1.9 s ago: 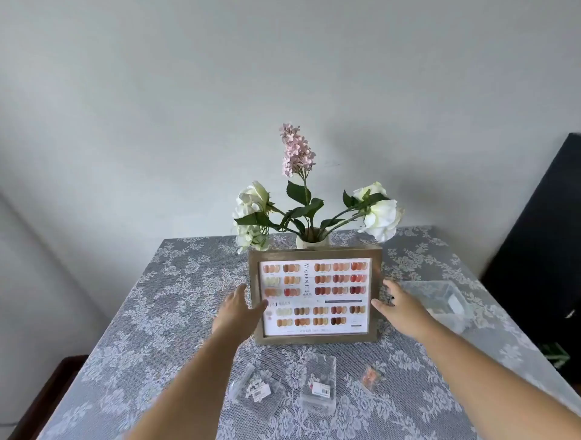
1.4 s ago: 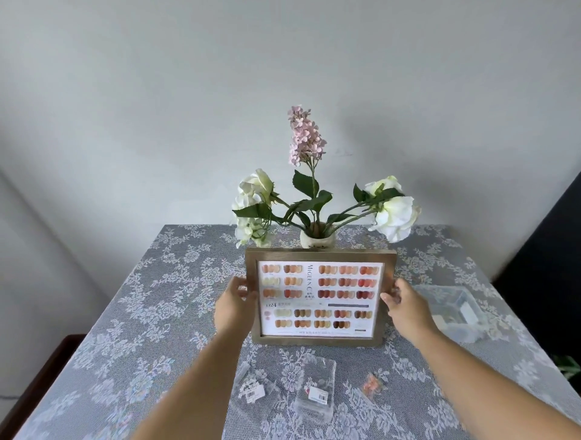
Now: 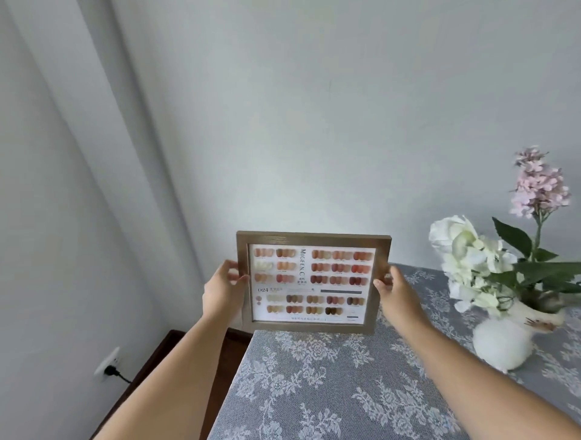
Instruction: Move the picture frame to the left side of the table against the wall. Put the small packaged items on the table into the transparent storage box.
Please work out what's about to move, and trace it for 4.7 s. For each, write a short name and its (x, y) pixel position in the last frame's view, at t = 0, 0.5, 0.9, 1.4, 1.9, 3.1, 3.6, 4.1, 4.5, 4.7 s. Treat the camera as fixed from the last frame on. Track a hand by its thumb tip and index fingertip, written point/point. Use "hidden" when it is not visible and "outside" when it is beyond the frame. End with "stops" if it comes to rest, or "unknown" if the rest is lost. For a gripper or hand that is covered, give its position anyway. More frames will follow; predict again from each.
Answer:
framed nail color chart: (311, 282) (331, 237) (340, 237) (341, 245) (341, 247) stops
left hand: (245, 273)/(242, 269) (280, 229)/(279, 224) (294, 229)/(294, 226) (296, 235)/(296, 231) (297, 236)/(295, 232) outside/(433, 395) outside (474, 413)/(471, 411) outside outside
right hand: (375, 279)/(376, 275) (382, 240)/(385, 237) (388, 240)/(391, 238) (389, 249)/(390, 246) (384, 249)/(394, 244) outside outside outside outside outside

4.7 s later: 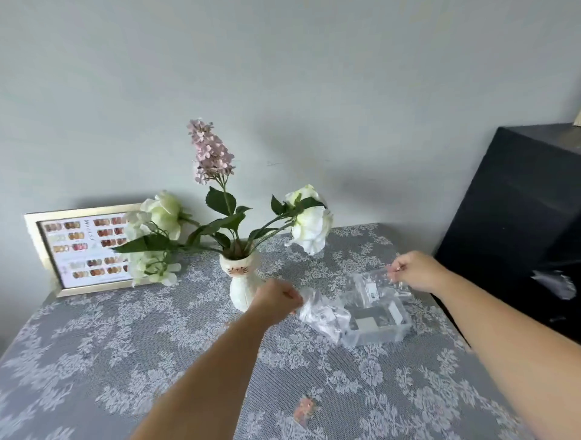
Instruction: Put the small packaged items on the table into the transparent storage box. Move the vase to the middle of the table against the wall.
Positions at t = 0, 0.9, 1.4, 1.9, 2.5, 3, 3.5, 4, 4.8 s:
clear bag of white pieces: (323, 314) (355, 300) (368, 320) hidden hidden hidden hidden hidden hidden
clear rectangular packet with label: (377, 287) (374, 305) (383, 317) hidden hidden hidden hidden hidden hidden
small packet of orange pieces: (304, 409) (304, 409) (304, 409) (304, 409) (307, 405) (329, 334) (368, 308) (367, 324) hidden
left hand: (300, 302)/(299, 304) (331, 298)/(331, 296) (359, 307)/(348, 297) (328, 370)/(329, 345) (309, 404)/(309, 393) (332, 329)/(331, 323) (366, 303)/(362, 300) (345, 301)/(342, 288) (246, 309)/(228, 285)
right hand: (390, 278)/(388, 279) (396, 305)/(392, 304) (414, 315)/(406, 312) (377, 333)/(361, 283) (378, 339)/(360, 288) (383, 337)/(365, 283) (394, 331)/(379, 282) (386, 316)/(375, 274) (261, 304)/(265, 276)

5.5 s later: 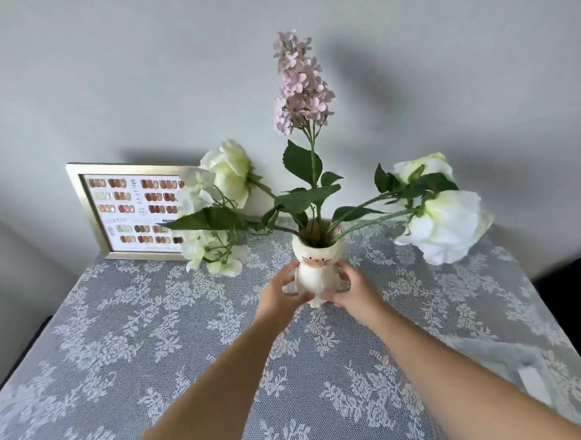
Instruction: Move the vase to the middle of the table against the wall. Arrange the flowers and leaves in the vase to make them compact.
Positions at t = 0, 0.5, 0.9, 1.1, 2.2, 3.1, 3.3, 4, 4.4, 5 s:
white cat-shaped vase: (318, 271) (311, 224) (311, 225) (311, 223) (308, 231) stops
pink lilac stem: (301, 85) (294, 48) (292, 64) (293, 64) (288, 65) stops
white hydrangea stem: (211, 238) (217, 178) (227, 184) (227, 179) (221, 171) (263, 125) (279, 140) (274, 150) (259, 153) (256, 160)
white rose stem: (228, 173) (236, 131) (237, 140) (238, 137) (233, 134) stops
large white rose stem: (447, 226) (417, 171) (412, 179) (412, 181) (413, 177) (374, 147) (351, 162) (346, 196) stops
white rose stem: (424, 172) (408, 130) (412, 142) stops
left hand: (315, 298)/(301, 261) (308, 245)/(295, 217) (308, 244)/(295, 217) (309, 246)/(293, 216) (239, 151)/(215, 137) (287, 156)/(263, 138) (300, 174)/(280, 153) (301, 179)/(275, 157) (291, 187)/(274, 165) (285, 192)/(267, 167)
right hand: (318, 296)/(330, 258) (312, 246)/(322, 215) (311, 246)/(322, 215) (309, 242)/(322, 215) (420, 155)/(448, 144) (372, 161)/(382, 164) (347, 177)/(360, 176) (351, 148)/(360, 150) (338, 159)/(312, 153) (344, 158)/(311, 151)

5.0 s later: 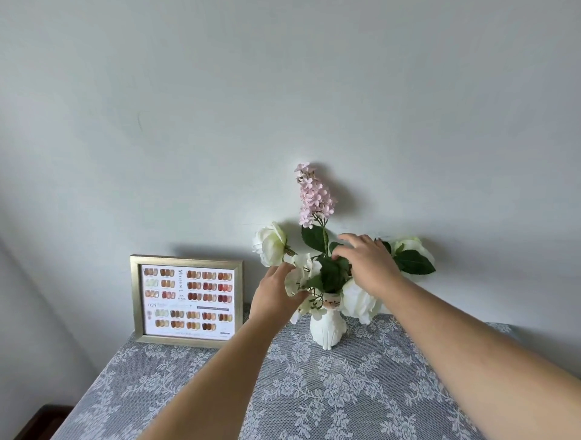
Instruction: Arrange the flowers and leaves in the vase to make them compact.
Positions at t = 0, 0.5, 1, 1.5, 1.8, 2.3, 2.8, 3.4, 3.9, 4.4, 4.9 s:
white hydrangea stem: (303, 279) (310, 282) (323, 309) stops
white rose stem: (271, 243) (271, 243) (273, 241) (281, 250) (292, 246) (317, 262) (319, 264) (319, 261) (320, 259) (315, 267) (316, 271)
white rose stem: (411, 252) (411, 252) (411, 252) (411, 252) (411, 252) (411, 252) (411, 252) (409, 250) (406, 247) (376, 234) (348, 257)
left hand: (310, 290)/(295, 267) (316, 291)/(305, 270) (274, 249)/(263, 237) (275, 243)/(264, 245) (283, 240)/(278, 243) (325, 264)/(312, 252) (322, 275)/(310, 251) (334, 281)/(309, 247) (334, 278)/(309, 246) (334, 291)/(301, 250) (332, 298)/(306, 254)
right hand: (359, 263)/(332, 256) (340, 240)/(342, 245) (342, 237)/(348, 252) (338, 235)/(341, 247) (343, 234)/(353, 255) (338, 242)/(338, 245) (362, 278)/(381, 291) (408, 247)/(423, 240) (405, 244)/(408, 250) (370, 236)/(375, 236) (345, 266)/(344, 257)

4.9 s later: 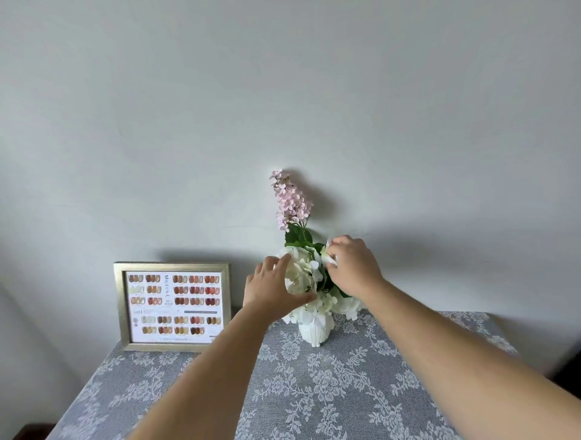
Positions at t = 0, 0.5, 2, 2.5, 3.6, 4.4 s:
pink lilac stem: (290, 200) (290, 200) (290, 200) (290, 200) (289, 202) (306, 218)
large white rose stem: (348, 303) (348, 303) (340, 289) (345, 298) stops
left hand: (317, 295)/(290, 254) (311, 291)/(283, 250) (304, 301)/(290, 260) (303, 299)/(286, 254) (308, 293)/(294, 259) (308, 291)/(292, 258)
right hand: (329, 263)/(327, 255) (329, 260)/(332, 242) (337, 291)/(342, 305) (361, 262)/(376, 285) (299, 230)/(308, 225) (319, 247)/(328, 244)

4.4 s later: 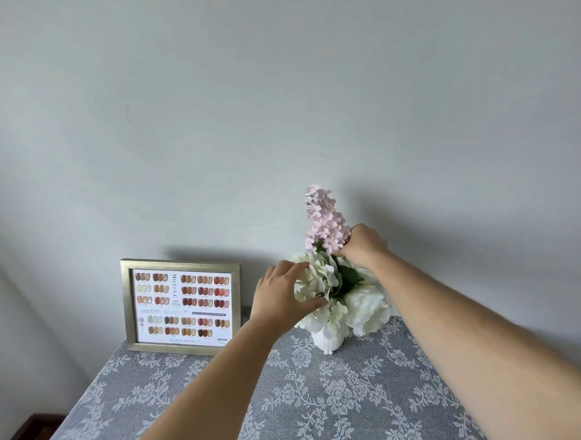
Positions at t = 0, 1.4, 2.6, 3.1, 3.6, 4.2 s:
white hydrangea stem: (325, 317) (325, 317) (325, 317) (315, 310) (318, 312) (320, 310)
large white rose stem: (367, 308) (367, 308) (367, 308) (354, 313) (354, 312) (361, 312)
white rose stem: (361, 273) (352, 255) (361, 258) (359, 265) (358, 265) (364, 266)
left hand: (326, 300)/(308, 262) (329, 299)/(313, 256) (333, 318)/(309, 261) (306, 298)/(304, 251) (336, 305)/(313, 252) (325, 329)/(305, 282)
right hand: (337, 251)/(347, 248) (343, 263)/(348, 265) (367, 281)/(378, 247) (355, 289)/(369, 260) (347, 287)/(368, 242) (355, 333)/(380, 289)

